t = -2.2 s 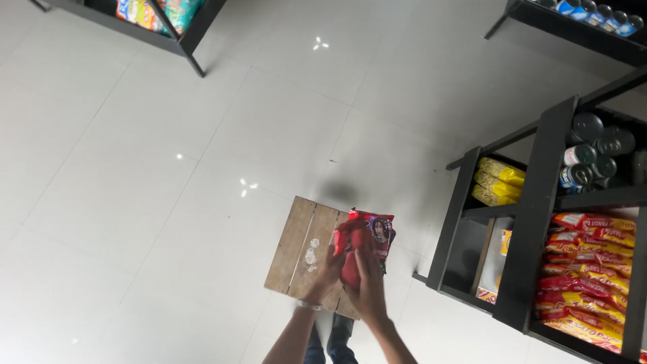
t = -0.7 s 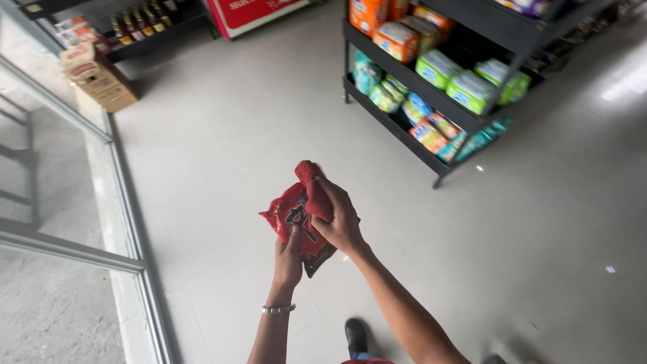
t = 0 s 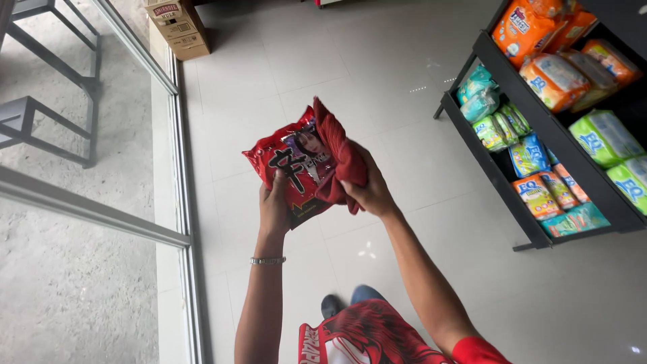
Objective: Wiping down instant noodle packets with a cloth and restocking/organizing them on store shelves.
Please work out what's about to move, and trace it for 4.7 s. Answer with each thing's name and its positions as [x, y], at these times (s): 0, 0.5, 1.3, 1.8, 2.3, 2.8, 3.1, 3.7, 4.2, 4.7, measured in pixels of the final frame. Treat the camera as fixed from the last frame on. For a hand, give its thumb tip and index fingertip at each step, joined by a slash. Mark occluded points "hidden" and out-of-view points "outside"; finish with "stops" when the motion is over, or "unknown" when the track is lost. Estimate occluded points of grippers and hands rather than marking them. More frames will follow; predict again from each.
red Shin Ramyun noodle packet: [293, 170] [278, 82] outside outside outside outside outside outside outside outside
red cloth: [340, 160] [311, 66] outside outside outside outside outside outside outside outside
left hand: [278, 170]/[290, 166] [266, 77]/[276, 81] outside outside outside outside outside outside outside outside
right hand: [339, 182]/[347, 142] [309, 77]/[319, 52] outside outside outside outside outside outside outside outside

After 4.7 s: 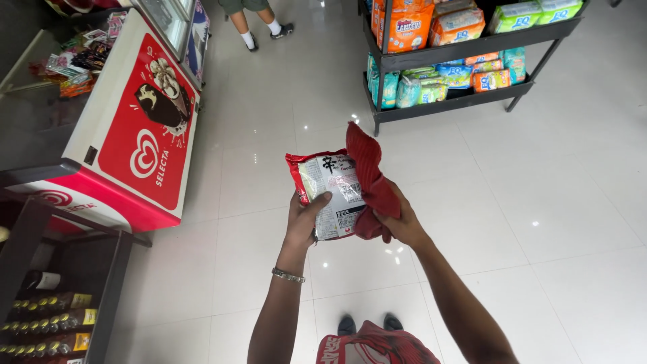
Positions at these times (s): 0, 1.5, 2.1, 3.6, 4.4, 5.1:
red Shin Ramyun noodle packet: [330, 192] [355, 158] [347, 175] outside outside outside
red cloth: [371, 184] [337, 183] [370, 154] outside outside outside
left hand: [327, 193]/[323, 178] [303, 190]/[328, 178] [356, 180]/[356, 166] outside outside outside
right hand: [374, 205]/[377, 174] [322, 216]/[317, 179] [364, 168]/[366, 141] outside outside outside

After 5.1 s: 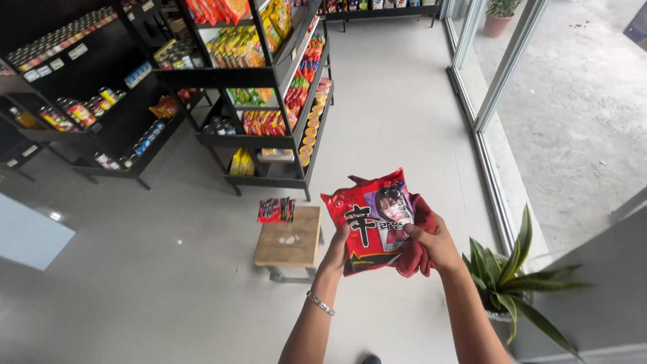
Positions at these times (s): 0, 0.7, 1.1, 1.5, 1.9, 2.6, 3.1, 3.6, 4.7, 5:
red Shin Ramyun noodle packet: [372, 220] [389, 99] [370, 57] [361, 20] outside outside outside outside outside outside
red cloth: [418, 243] [394, 140] [369, 101] [355, 58] [342, 42] [333, 5] [330, 8] [325, 16] [311, 20] [313, 1]
left hand: [347, 224]/[357, 212] [376, 109]/[376, 111] [344, 75]/[357, 79] [348, 33]/[350, 42] [338, 28]/[336, 37] outside outside/[313, 3] [312, 10]/[309, 15] [312, 22]/[308, 18] outside
right hand: [409, 225]/[404, 208] [401, 110]/[397, 114] [381, 64]/[376, 67] [373, 31]/[370, 33] [371, 10]/[370, 10] outside outside [309, 9]/[304, 6] outside outside

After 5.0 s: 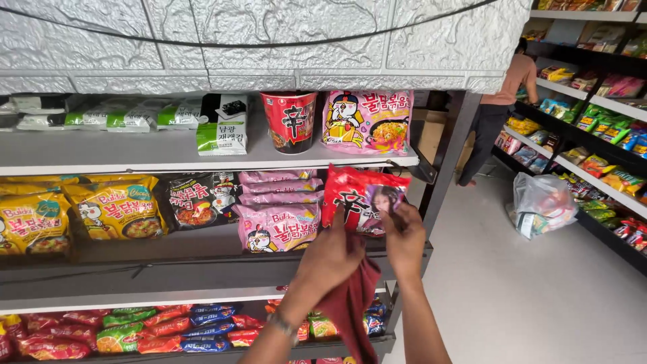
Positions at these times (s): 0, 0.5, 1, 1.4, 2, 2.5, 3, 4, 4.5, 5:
red Shin Ramyun noodle packet: [364, 200] [362, 189] [361, 185] [361, 187] [355, 210] hidden hidden hidden hidden hidden
red cloth: [352, 301] [353, 260] [361, 241] [361, 244] outside outside outside outside outside outside
left hand: [360, 244]/[334, 206] [360, 226]/[356, 218] [354, 214]/[360, 213] [357, 219]/[361, 215] outside outside outside outside outside outside
right hand: [384, 213]/[393, 207] [372, 203]/[410, 178] [373, 206]/[380, 201] [370, 213]/[371, 207] outside outside outside outside outside outside

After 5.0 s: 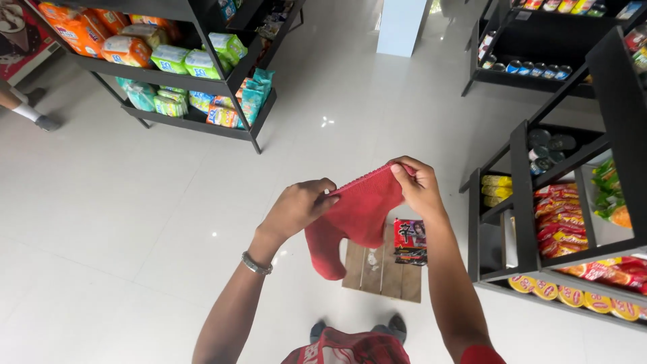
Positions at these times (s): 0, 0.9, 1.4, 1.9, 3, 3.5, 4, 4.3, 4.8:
red cloth: [356, 212] [371, 180] [346, 240] [346, 224] [346, 240] [322, 227] [299, 213] [299, 225] [305, 201]
left hand: [336, 200]/[332, 193] [273, 168]/[275, 160] [314, 173]/[315, 167] [345, 174]/[346, 168] [336, 205]/[339, 198] [310, 170]/[308, 164] [303, 158]/[304, 156] [309, 165]/[308, 163] [277, 153]/[277, 152]
right hand: [393, 166]/[389, 167] [479, 123]/[471, 139] [394, 167]/[387, 172] [355, 170]/[360, 176] [339, 211]/[348, 201] [341, 189]/[341, 163] [319, 225]/[313, 211] [310, 224]/[310, 213] [327, 206]/[320, 193]

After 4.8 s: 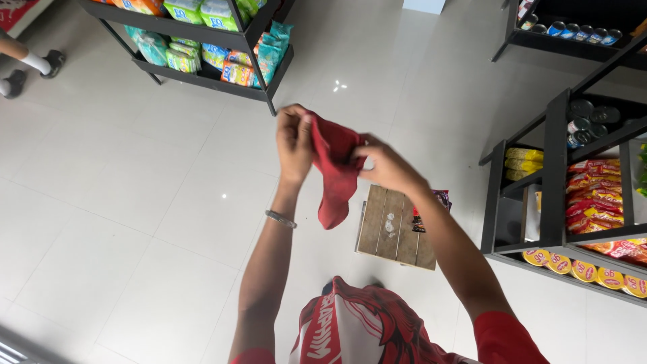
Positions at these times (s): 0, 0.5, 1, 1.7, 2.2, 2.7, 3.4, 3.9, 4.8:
red cloth: [336, 167] [338, 162] [357, 183] [364, 163] [347, 185] [386, 127] [418, 136] [410, 142] [380, 189]
left hand: [310, 116]/[310, 115] [301, 113]/[300, 115] [304, 113]/[303, 112] [337, 117]/[329, 113] [352, 126]/[347, 115] [357, 170]/[349, 151] [363, 183]/[360, 175] [322, 176]/[317, 167] [365, 167]/[377, 144]
right hand: [356, 174]/[351, 159] [385, 189]/[390, 177] [407, 165]/[420, 152] [386, 165]/[383, 125] [365, 135]/[366, 121] [412, 72]/[413, 67] [474, 62]/[466, 54] [490, 85]/[487, 81] [376, 172]/[389, 155]

